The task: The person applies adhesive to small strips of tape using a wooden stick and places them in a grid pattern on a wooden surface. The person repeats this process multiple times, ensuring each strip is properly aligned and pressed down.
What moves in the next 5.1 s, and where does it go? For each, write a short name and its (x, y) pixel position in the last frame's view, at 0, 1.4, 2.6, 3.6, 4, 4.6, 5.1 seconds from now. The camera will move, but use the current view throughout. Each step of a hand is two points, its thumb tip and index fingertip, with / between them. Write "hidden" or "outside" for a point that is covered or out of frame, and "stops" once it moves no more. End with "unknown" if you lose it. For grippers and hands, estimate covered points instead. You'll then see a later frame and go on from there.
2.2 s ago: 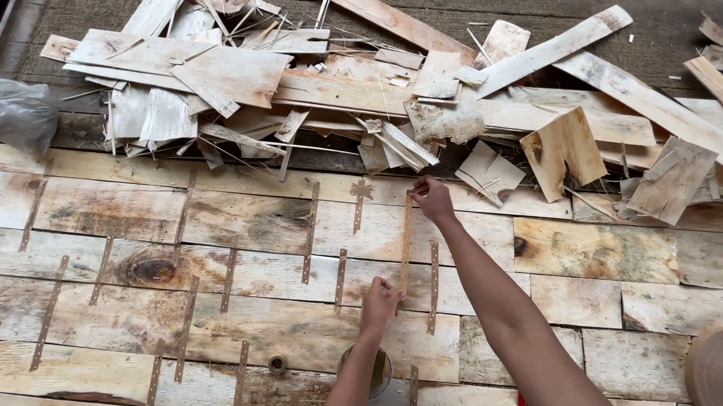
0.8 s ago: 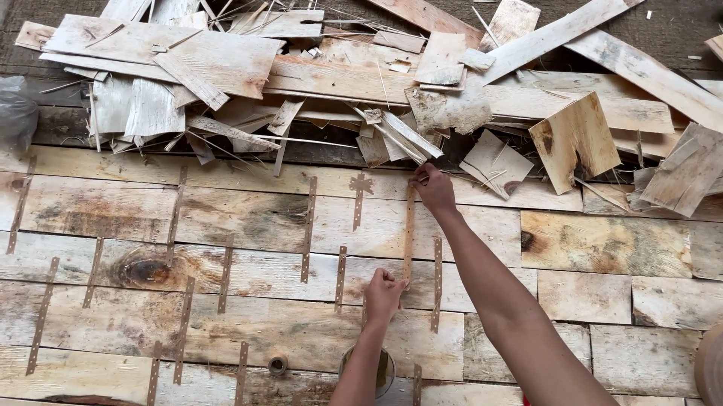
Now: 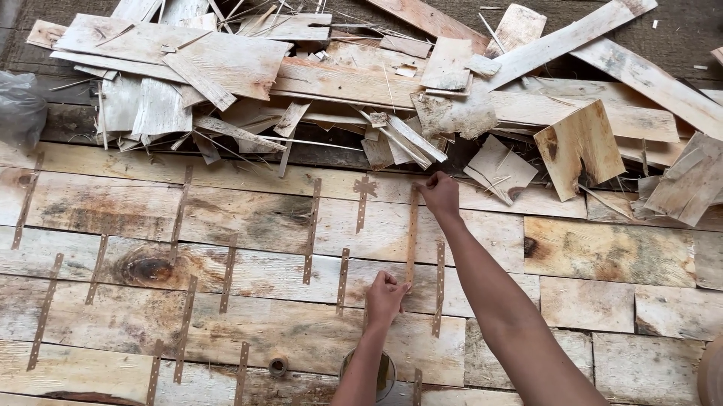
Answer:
left hand: (408, 288)/(395, 287) (409, 290)/(395, 288) (410, 292)/(395, 289) (393, 291)/(395, 291) (398, 302)/(398, 273) stops
right hand: (414, 187)/(427, 187) (409, 206)/(429, 198) (411, 237)/(432, 220) (407, 262)/(430, 239) (407, 264)/(430, 239) (407, 282)/(430, 245) (407, 297)/(415, 270)

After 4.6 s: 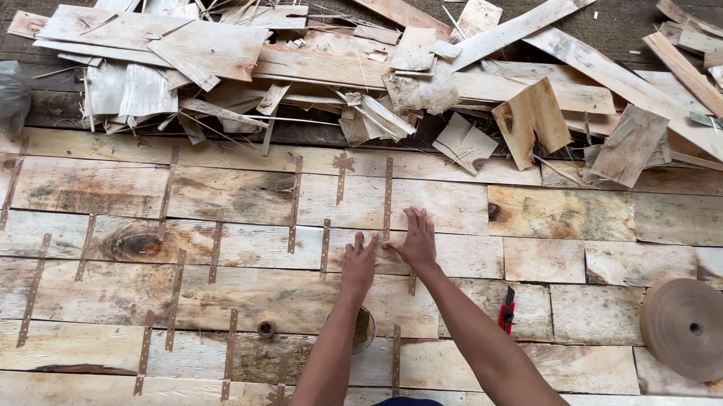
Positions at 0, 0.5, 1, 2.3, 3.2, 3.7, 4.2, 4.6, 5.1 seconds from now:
small brown tape roll: (265, 329) (265, 329) (265, 329) (265, 329) (265, 329) (265, 329) (265, 329) (256, 322) (284, 327)
left hand: (376, 264)/(376, 237) (376, 263)/(379, 239) (378, 266)/(385, 246) (364, 267)/(387, 241) (357, 269)/(359, 263) (282, 310)/(286, 319) (252, 340)/(253, 316) (270, 338)/(270, 314) (295, 332)/(286, 317)
right hand: (384, 246)/(404, 211) (384, 258)/(391, 233) (384, 230)/(387, 210) (371, 173)/(388, 151) (391, 286)/(392, 282) (461, 310)/(464, 311) (458, 332)/(460, 330) (432, 352)/(433, 347) (423, 371)/(422, 373)

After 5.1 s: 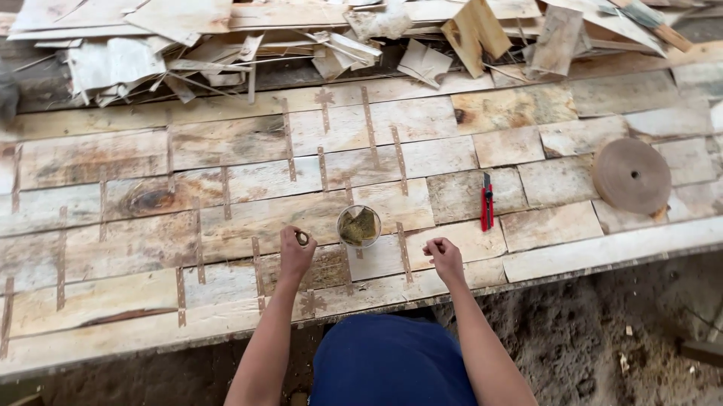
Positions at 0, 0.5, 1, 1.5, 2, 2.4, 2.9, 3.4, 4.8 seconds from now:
small brown tape roll: (302, 238) (321, 244) (335, 244) (331, 243) (341, 229) (340, 230) hidden hidden hidden
red utility knife: (487, 203) (487, 203) (487, 203) (477, 201) (513, 193) (541, 192) stops
left hand: (313, 242)/(302, 232) (329, 240)/(329, 245) (341, 237)/(334, 236) (338, 239)/(333, 238) (345, 225)/(343, 222) (346, 220)/(339, 223) (430, 209)/(428, 199) (432, 216)/(431, 197) (439, 227)/(434, 204)
right hand: (427, 242)/(427, 246) (434, 265)/(433, 266) (481, 222)/(481, 221) (473, 210)/(489, 206) (511, 199)/(520, 201) (543, 199)/(556, 196) (513, 194)/(520, 187) stops

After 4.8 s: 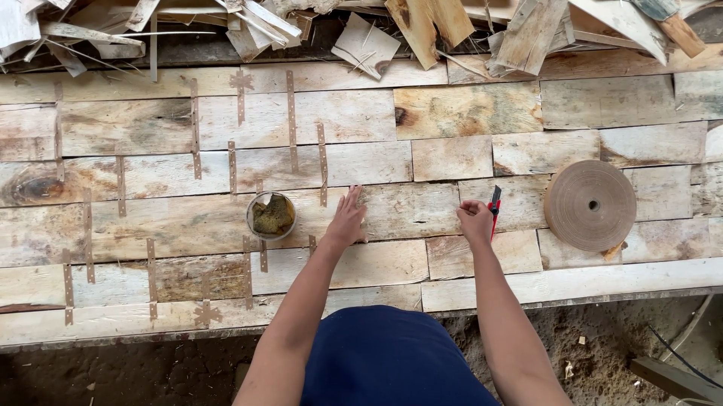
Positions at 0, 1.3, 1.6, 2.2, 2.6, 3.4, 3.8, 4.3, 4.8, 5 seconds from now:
small brown tape roll: hidden hidden hidden (355, 228) (342, 252) (317, 259) (317, 256) (310, 257) stops
left hand: (366, 241)/(364, 215) (368, 243)/(365, 216) (368, 243)/(364, 216) (369, 240)/(361, 218) (354, 262)/(343, 242) (330, 269)/(328, 250) (329, 252)/(330, 254) (321, 251)/(319, 261) (317, 247)/(314, 263) (314, 250)/(313, 265)
right hand: (456, 212)/(462, 202) (456, 205)/(460, 200) (457, 205)/(460, 200) (385, 223)/(384, 217) (345, 266)/(343, 237) (326, 262)/(328, 248) (329, 253)/(337, 238) (333, 246)/(342, 235) (331, 237)/(340, 226) (336, 234)/(344, 223)

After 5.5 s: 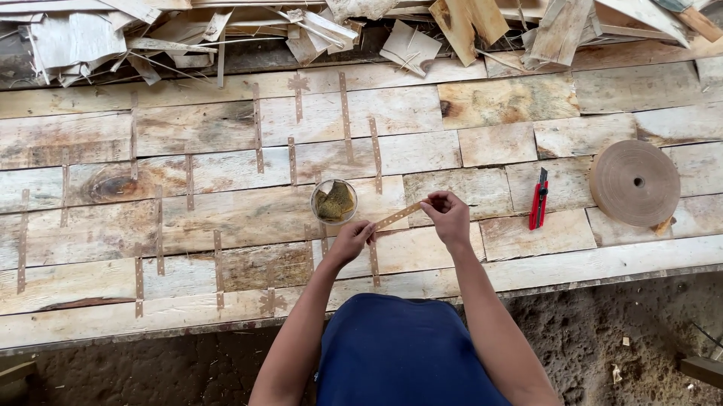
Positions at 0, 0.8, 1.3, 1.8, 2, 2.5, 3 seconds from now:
right hand: (420, 204)/(429, 197) (439, 198)/(448, 195) (448, 194)/(457, 191) (454, 195)/(464, 192) (459, 194)/(468, 191) (463, 209)/(471, 197) (409, 213)/(411, 227)

